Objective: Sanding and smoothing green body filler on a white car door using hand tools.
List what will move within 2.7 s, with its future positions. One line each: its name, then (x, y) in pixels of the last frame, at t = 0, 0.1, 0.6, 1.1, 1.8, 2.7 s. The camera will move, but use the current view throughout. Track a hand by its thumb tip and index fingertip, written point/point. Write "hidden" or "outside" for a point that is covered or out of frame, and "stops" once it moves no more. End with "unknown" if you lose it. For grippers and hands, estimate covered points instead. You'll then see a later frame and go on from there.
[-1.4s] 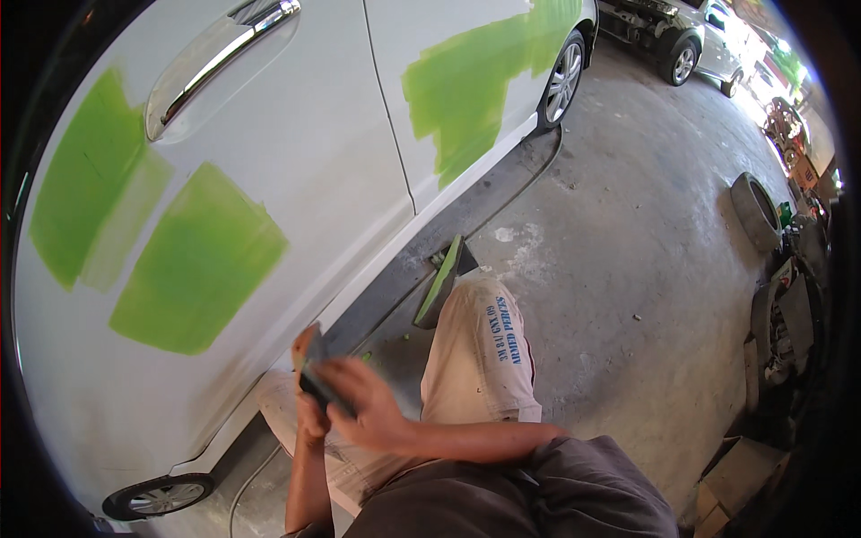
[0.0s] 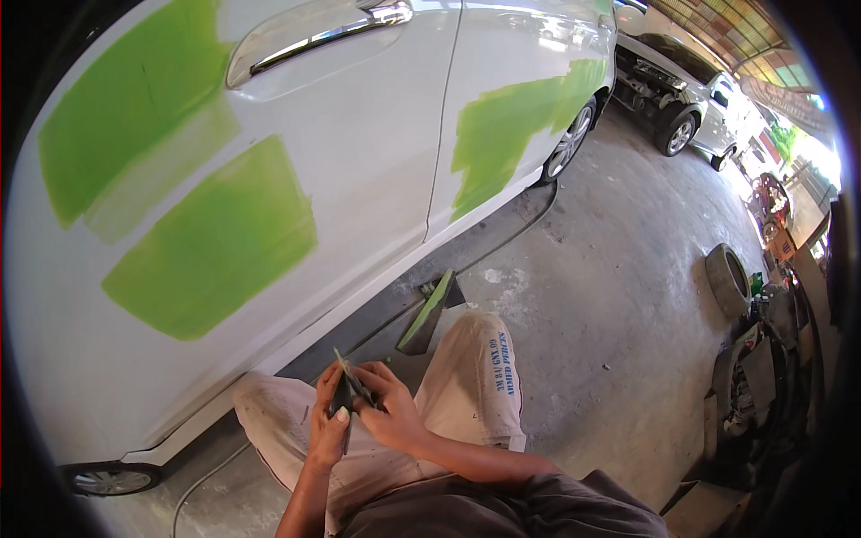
wide shiny metal putty spreader: (339, 397) (322, 385) (310, 405) (320, 406) (318, 400) (333, 413)
dark putty scraper with green filler on its edge: (358, 383) (330, 416) (345, 388) (358, 381) (333, 400) (354, 377)
left hand: (336, 413)/(337, 364) (322, 404)/(333, 367) (325, 432)/(319, 368) (305, 393)/(313, 380) (313, 382)/(318, 365) (315, 409)/(320, 382)
right hand: (352, 412)/(341, 375) (345, 429)/(327, 398) (352, 413)/(333, 382) (363, 407)/(341, 378) (337, 424)/(324, 386) (350, 396)/(346, 358)

